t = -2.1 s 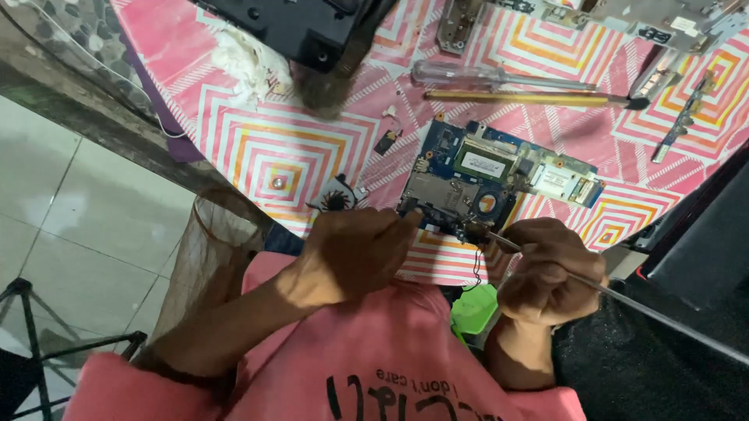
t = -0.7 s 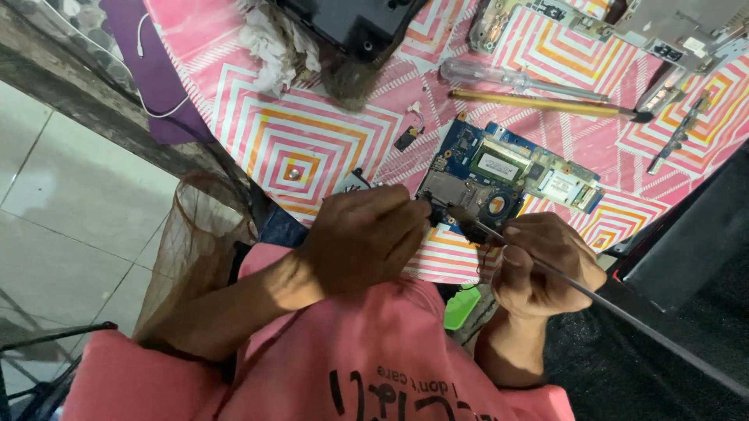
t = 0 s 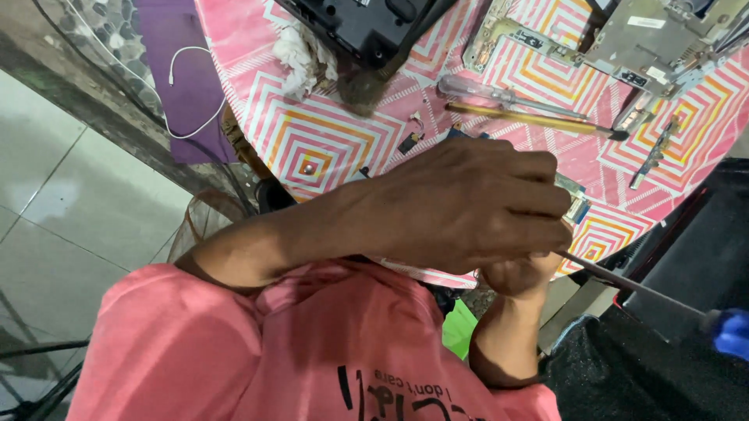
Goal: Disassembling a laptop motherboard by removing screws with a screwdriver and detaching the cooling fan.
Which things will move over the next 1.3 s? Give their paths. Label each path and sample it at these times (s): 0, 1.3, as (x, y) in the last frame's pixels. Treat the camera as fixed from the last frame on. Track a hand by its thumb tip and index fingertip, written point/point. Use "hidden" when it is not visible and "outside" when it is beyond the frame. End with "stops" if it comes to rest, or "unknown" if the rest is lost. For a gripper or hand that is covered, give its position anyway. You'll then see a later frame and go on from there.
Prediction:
long screwdriver with blue handle: (655, 295) (647, 279)
left hand: (532, 248)/(549, 241) (541, 253)/(563, 247)
right hand: (510, 214)/(512, 218) (498, 217)/(508, 193)

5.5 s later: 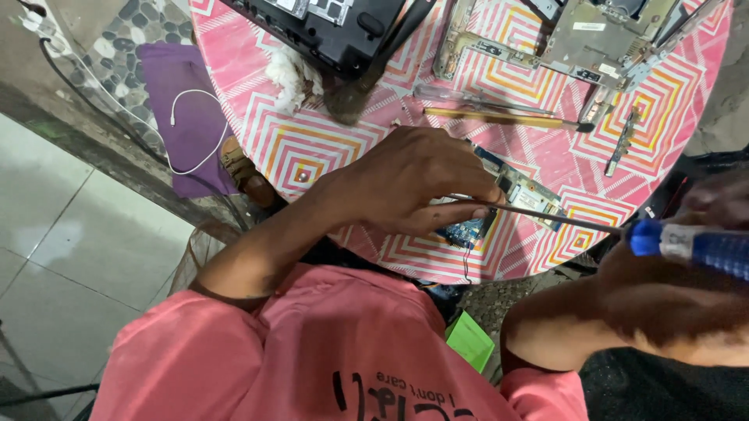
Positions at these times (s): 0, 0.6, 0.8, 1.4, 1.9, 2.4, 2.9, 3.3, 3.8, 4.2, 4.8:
long screwdriver with blue handle: (603, 228) (622, 235) (611, 237) (601, 227) (604, 229) (609, 242) (607, 246) (611, 248) (607, 246) stops
left hand: (479, 210)/(486, 199) (473, 199)/(495, 166) (439, 212)/(463, 181) (477, 197)/(488, 187) (507, 221)/(490, 219) (502, 200)/(498, 201) (509, 198)/(503, 198) (520, 191)/(514, 197) (489, 183)/(488, 189) (485, 186)/(494, 184) (486, 186)/(498, 186)
right hand: (741, 275)/(707, 243) (597, 224)/(554, 222) (607, 235)/(570, 237) (581, 227)/(547, 228) (572, 223)/(533, 228) (547, 216)/(519, 221) (551, 221)/(522, 223) (564, 221)/(531, 223) (593, 231)/(559, 229) stops

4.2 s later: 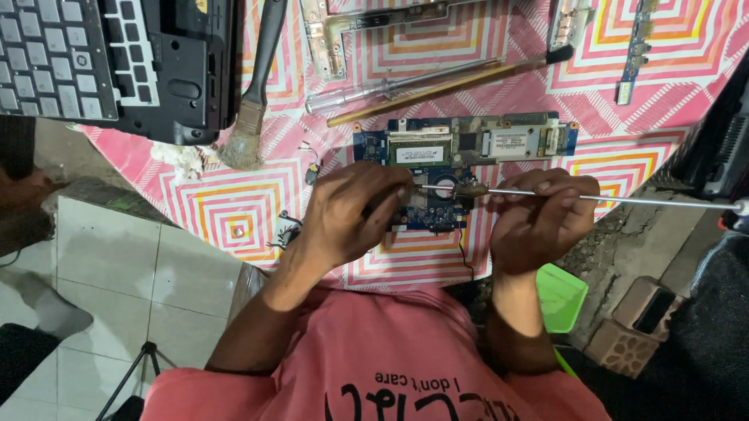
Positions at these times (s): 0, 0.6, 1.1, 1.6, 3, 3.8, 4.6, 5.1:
long screwdriver with blue handle: (609, 199) (607, 199) (606, 197) (604, 197) (608, 197) (610, 189) (598, 206) (593, 211)
left hand: (400, 188)/(412, 181) (402, 188)/(419, 182) (403, 187)/(418, 182) (400, 186)/(418, 181) (400, 189)/(422, 185) (405, 192)/(423, 183) (392, 205)/(413, 191) (396, 211)/(399, 186)
right hand: (586, 190)/(549, 193) (587, 190)/(552, 193) (586, 190)/(550, 191) (582, 189)/(549, 191) (570, 190)/(537, 190) (573, 186)/(542, 187) (566, 204)/(533, 205) (558, 208)/(544, 206)

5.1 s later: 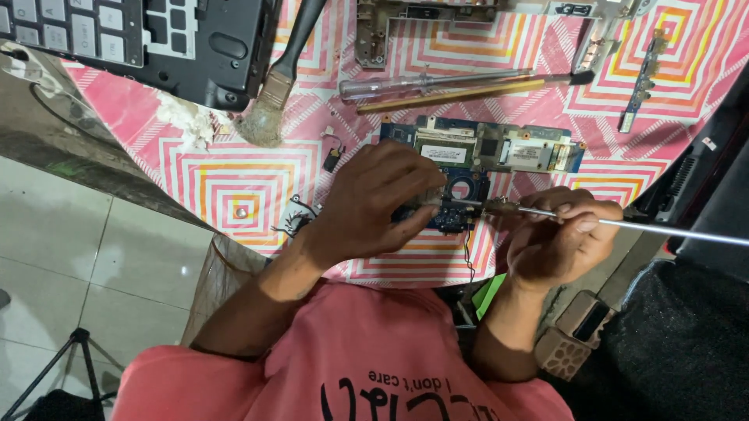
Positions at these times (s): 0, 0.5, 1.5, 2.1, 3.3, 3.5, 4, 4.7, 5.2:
long screwdriver with blue handle: (620, 223) (605, 228) (594, 228) (596, 229) (599, 222) (599, 221) (596, 225) (596, 235) (594, 245)
left hand: (430, 205)/(441, 181) (403, 173)/(424, 167) (405, 173)/(423, 168) (409, 176)/(416, 176) (415, 174)/(419, 174) (416, 173)/(418, 173) (420, 177)/(420, 172) stops
right hand: (589, 218)/(571, 215) (563, 215)/(527, 209) (535, 211)/(507, 204) (534, 210)/(507, 203) (541, 212)/(511, 202) (543, 211)/(512, 200) (539, 211)/(513, 202) (527, 212)/(505, 206) (511, 214)/(494, 208)

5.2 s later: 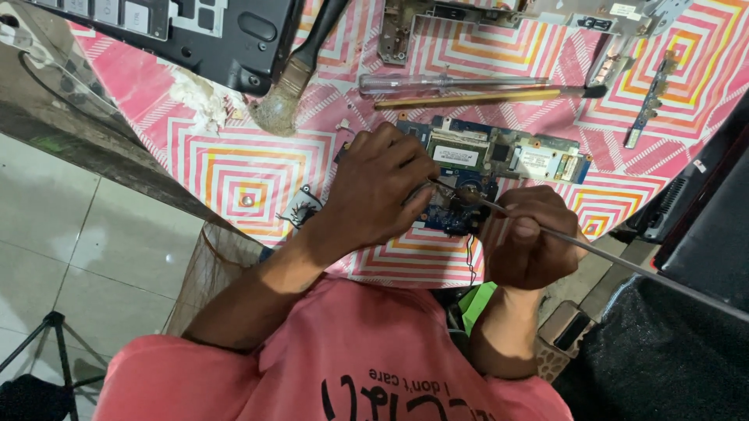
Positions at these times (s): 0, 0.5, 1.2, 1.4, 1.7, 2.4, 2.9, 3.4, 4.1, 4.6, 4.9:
long screwdriver with blue handle: (606, 255) (605, 263) (620, 252) (622, 255) (624, 254) (585, 219) (616, 204) (651, 204) (660, 220) (627, 262) (612, 266)
left hand: (437, 180)/(434, 172) (429, 174)/(436, 170) (431, 179)/(442, 170) (438, 184)/(447, 177) (442, 188)/(452, 181) (444, 186)/(470, 186) (483, 208)/(505, 206) (489, 210)/(499, 205) (505, 213)/(510, 215) (470, 229)/(481, 226) (460, 225)/(468, 218)
right hand: (527, 220)/(506, 213) (513, 212)/(502, 207) (590, 242)/(577, 237) (600, 251)/(583, 236) (610, 251)/(589, 239) (556, 223)/(527, 222) (595, 216)/(563, 214) (618, 214)/(579, 215) (625, 225)/(588, 221) (621, 260)/(592, 253) (625, 262)/(588, 254)

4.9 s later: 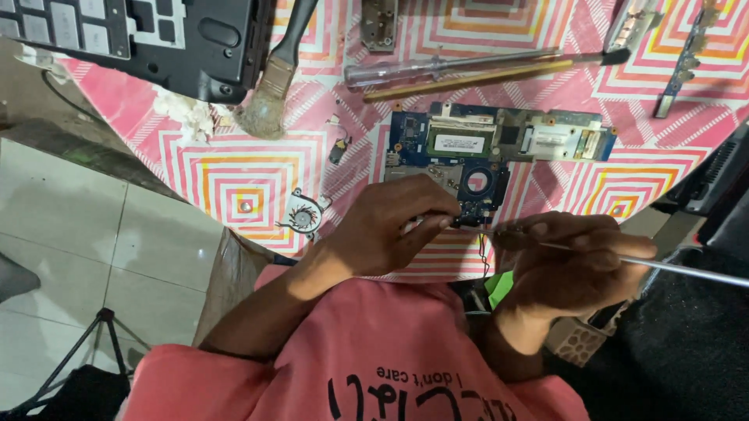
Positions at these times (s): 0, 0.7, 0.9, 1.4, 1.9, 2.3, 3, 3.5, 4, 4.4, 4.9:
long screwdriver with blue handle: (626, 260) (627, 250) (626, 249) (628, 243) (629, 241) (621, 264) (592, 245) (593, 246) (591, 249) (595, 241) (604, 209)
left hand: (446, 222)/(454, 214) (442, 219)/(457, 205) (443, 218)/(458, 203) (443, 217)/(459, 201) (439, 214)/(456, 199) (411, 186)/(433, 168) (406, 175)/(423, 166) (408, 175)/(425, 162) (418, 179)/(424, 168) (417, 172)/(429, 168) (418, 179)/(418, 173)
right hand: (642, 254)/(598, 246) (605, 246)/(586, 240) (619, 250)/(584, 237) (605, 241)/(585, 233) (586, 232)/(571, 230) (564, 246)/(547, 223) (511, 205)/(500, 203) (506, 200)/(496, 201) (510, 210)/(499, 207) (529, 225)/(524, 210) (567, 211)/(554, 190)

